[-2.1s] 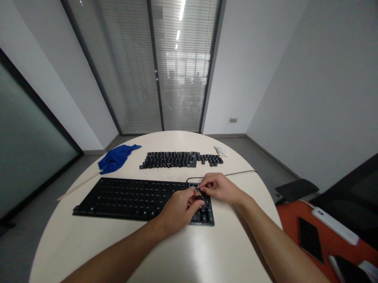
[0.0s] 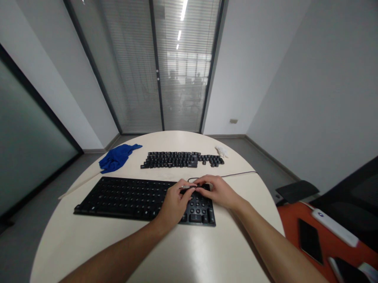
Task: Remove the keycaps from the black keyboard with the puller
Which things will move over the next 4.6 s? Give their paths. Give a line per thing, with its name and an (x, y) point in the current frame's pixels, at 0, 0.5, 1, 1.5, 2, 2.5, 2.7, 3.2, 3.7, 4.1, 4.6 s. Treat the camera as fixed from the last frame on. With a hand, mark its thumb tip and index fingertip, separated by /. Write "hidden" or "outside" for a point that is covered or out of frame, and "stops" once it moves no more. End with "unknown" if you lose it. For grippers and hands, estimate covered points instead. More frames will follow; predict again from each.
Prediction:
wire keycap puller with black handle: (187, 189) (190, 199) (193, 201) (193, 200) (188, 195) (189, 186) (192, 190) (200, 188) (211, 191) (211, 197) (212, 206)
small black keycap: (198, 187) (198, 186) (214, 166) (221, 165) stops
left hand: (195, 188)/(196, 189) (196, 195)/(200, 196) (195, 201)/(203, 200) (195, 201)/(203, 199) (196, 194)/(198, 194) (193, 191)/(194, 190) (196, 195)/(197, 194) (204, 193)/(204, 188) (214, 196)/(214, 196) (213, 204)/(214, 204) (215, 211)/(214, 212)
right hand: (198, 190)/(193, 185) (199, 186)/(195, 185) (214, 167)/(212, 166) (223, 165)/(220, 162) (223, 167)/(221, 163) (220, 165)/(219, 163) (209, 173)/(206, 171) (202, 181)/(199, 181) (204, 186)/(200, 184) (202, 184)/(199, 182) (202, 184)/(200, 185)

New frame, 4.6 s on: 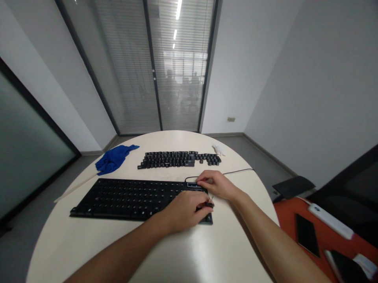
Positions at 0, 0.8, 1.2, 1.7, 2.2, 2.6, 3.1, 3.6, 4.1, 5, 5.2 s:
wire keycap puller with black handle: (209, 204) (205, 200) (208, 200) (195, 184) (182, 172) (188, 177) (189, 179) (193, 184) stops
long black keycap: hidden hidden hidden (206, 201) (198, 182) (198, 182) (198, 182) (200, 177) (224, 165) stops
left hand: (211, 209)/(210, 210) (209, 205)/(208, 207) (212, 204)/(211, 208) (204, 185)/(200, 185) (186, 170)/(185, 171) (193, 178)/(194, 177) (193, 179)/(194, 178) (200, 187)/(203, 187) (198, 184)/(200, 184) (197, 184)/(199, 183) (197, 183)/(197, 183)
right hand: (199, 183)/(196, 183) (199, 184)/(197, 186) (199, 184)/(197, 187) (199, 184)/(196, 186) (198, 187)/(194, 174) (195, 185)/(191, 175) (195, 186)/(191, 177) (199, 173)/(196, 173) (224, 160)/(224, 159) (224, 164)/(226, 156) (224, 163)/(226, 157)

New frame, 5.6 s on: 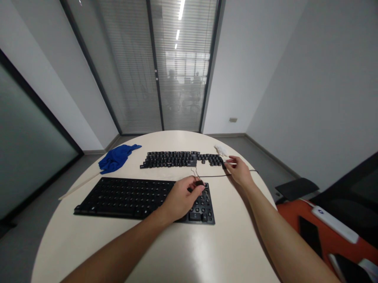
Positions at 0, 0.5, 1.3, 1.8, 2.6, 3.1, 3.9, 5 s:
wire keycap puller with black handle: (199, 182) (203, 194) (203, 200) (191, 189) (188, 187) (185, 187) (187, 190) (187, 192)
long black keycap: hidden hidden hidden (200, 200) (198, 191) (195, 186) (204, 169) (222, 167)
left hand: (203, 187)/(204, 187) (205, 200)/(206, 202) (204, 205)/(203, 209) (200, 191)/(195, 194) (195, 188)/(194, 188) (193, 186)/(192, 186) (193, 189)/(194, 189) (195, 191)/(196, 191)
right hand: (226, 163)/(229, 157) (226, 159)/(227, 154) (202, 183)/(199, 183) (203, 181)/(200, 184) (197, 195)/(195, 194) (195, 189)/(192, 186) (206, 172)/(204, 166) (222, 168)/(221, 165)

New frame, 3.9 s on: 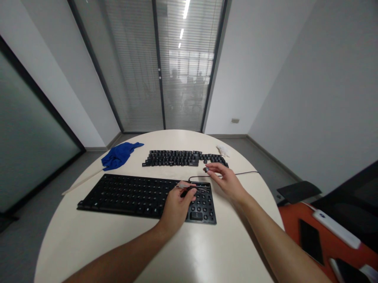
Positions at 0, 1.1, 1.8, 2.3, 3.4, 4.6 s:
wire keycap puller with black handle: (188, 189) (188, 191) (187, 187) (187, 198) (185, 199) (192, 203)
long black keycap: (206, 169) (224, 167) stops
left hand: (195, 188)/(196, 188) (196, 190)/(197, 190) (194, 189)/(193, 189) (194, 205)/(197, 206) (195, 210)/(194, 204) (199, 215)/(199, 210)
right hand: (208, 172)/(205, 166) (223, 169)/(222, 165) (223, 166)/(222, 164) (203, 181)/(199, 180) (200, 189)/(196, 187) (197, 195)/(193, 190)

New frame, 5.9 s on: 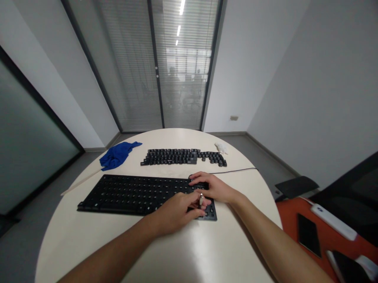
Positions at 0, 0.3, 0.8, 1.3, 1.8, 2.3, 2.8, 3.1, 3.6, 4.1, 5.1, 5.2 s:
wire keycap puller with black handle: (200, 204) (199, 205) (198, 204) (197, 204) (189, 202) (173, 174) (174, 175) (175, 175) (175, 175) (174, 176) stops
left hand: (205, 213)/(207, 209) (203, 216)/(206, 212) (200, 216)/(202, 208) (199, 215)/(202, 209) (197, 213)/(199, 211) (185, 176)/(179, 177) (184, 175)/(181, 174) (186, 177)/(182, 177) (187, 179)/(183, 176) (186, 177)/(183, 177) (186, 178)/(186, 177) (187, 179)/(187, 178)
right hand: (195, 191)/(189, 186) (195, 192)/(189, 186) (199, 185)/(195, 184) (197, 190)/(191, 187) (197, 191)/(189, 188) (196, 191)/(190, 184) (196, 188)/(191, 181) (194, 188)/(188, 182) (194, 190)/(188, 182) (193, 192)/(187, 179) (193, 193)/(189, 183) (193, 195)/(190, 184)

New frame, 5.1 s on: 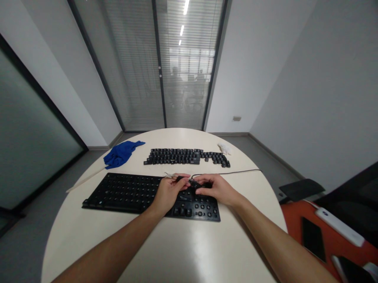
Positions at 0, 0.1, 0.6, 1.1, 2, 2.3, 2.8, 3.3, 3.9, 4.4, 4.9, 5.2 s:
wide black keycap: (194, 185) (194, 185) (194, 183) (192, 182) (196, 189) (195, 191) (196, 189) (212, 169) (217, 166) stops
left hand: (190, 178)/(189, 177) (190, 179)/(190, 178) (187, 175)/(187, 177) (186, 173)/(185, 172) (182, 172)/(183, 172) (181, 172)/(183, 172) (181, 171)/(182, 171) (181, 172)/(183, 172) (182, 172)/(183, 172) (182, 172)/(183, 173) (182, 173)/(183, 173) (187, 176)/(185, 176)
right hand: (196, 193)/(192, 183) (196, 195)/(193, 184) (196, 192)/(193, 175) (196, 187)/(194, 183) (199, 195)/(198, 191) (206, 195)/(188, 188) (202, 195)/(190, 187) (210, 171)/(211, 167) (216, 168)/(217, 166) (218, 166)/(217, 164) (218, 166)/(216, 162) (204, 177)/(199, 175)

